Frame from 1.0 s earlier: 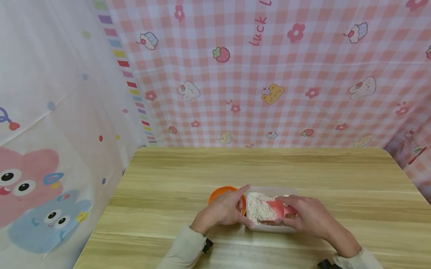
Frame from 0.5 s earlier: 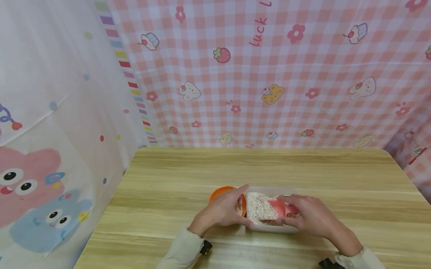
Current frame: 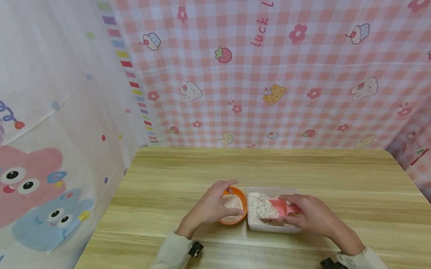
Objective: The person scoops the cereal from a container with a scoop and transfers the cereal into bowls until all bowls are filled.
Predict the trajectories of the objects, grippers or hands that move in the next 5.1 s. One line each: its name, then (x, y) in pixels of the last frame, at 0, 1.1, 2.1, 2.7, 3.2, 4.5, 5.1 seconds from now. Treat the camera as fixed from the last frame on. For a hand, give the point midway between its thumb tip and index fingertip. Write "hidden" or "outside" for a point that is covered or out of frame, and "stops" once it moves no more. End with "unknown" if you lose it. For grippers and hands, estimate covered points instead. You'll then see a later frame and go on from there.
left hand: (239, 193) (222, 198) (224, 200) stops
right hand: (274, 206) (277, 206) (277, 204) (276, 200) (278, 198) (251, 192) (245, 193)

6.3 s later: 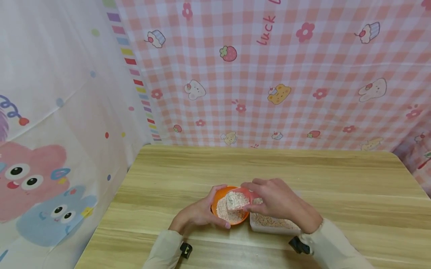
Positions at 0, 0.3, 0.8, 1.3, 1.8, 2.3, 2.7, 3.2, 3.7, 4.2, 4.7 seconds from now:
right hand: (240, 196) (239, 196) (239, 193) (240, 191) (239, 190) (243, 190) (246, 189) (255, 190) (274, 194) (286, 199) (290, 202)

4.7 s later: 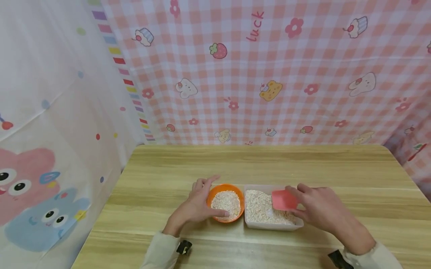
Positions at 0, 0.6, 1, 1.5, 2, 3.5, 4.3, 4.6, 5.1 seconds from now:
left hand: (224, 191) (244, 198) (248, 199) stops
right hand: (283, 198) (280, 199) (278, 199) (276, 199) (271, 201) (262, 206) (264, 205) (267, 204) (272, 201)

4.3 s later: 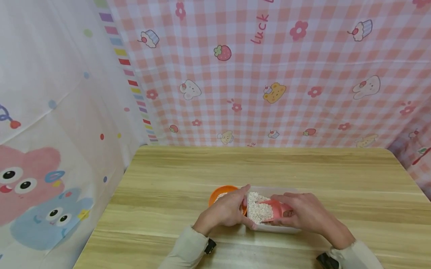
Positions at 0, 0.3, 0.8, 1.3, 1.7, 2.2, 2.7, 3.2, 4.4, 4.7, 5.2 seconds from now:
left hand: (251, 200) (251, 201) (251, 201) (250, 200) (250, 200) (249, 198) (230, 192) (222, 198) stops
right hand: (267, 207) (270, 206) (275, 203) (277, 202) (277, 202) (277, 201) (276, 201) (277, 201) (279, 200) (278, 197) (263, 193)

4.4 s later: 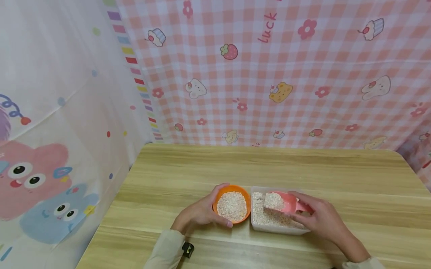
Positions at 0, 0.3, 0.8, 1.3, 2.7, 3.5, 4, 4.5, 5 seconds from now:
left hand: (229, 198) (230, 199) (229, 199) (230, 199) (230, 199) (230, 199) (229, 198) (230, 190) (247, 194)
right hand: (284, 201) (283, 198) (268, 193) (256, 192) (241, 198) (248, 194) (270, 193) (287, 202) (287, 206)

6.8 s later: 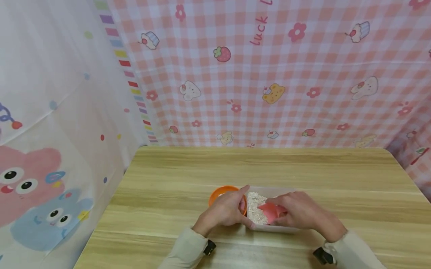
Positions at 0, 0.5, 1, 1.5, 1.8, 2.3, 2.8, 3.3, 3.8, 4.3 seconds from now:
left hand: (250, 201) (250, 201) (249, 201) (249, 201) (250, 201) (250, 200) (248, 198) (229, 193) (222, 195) (224, 198)

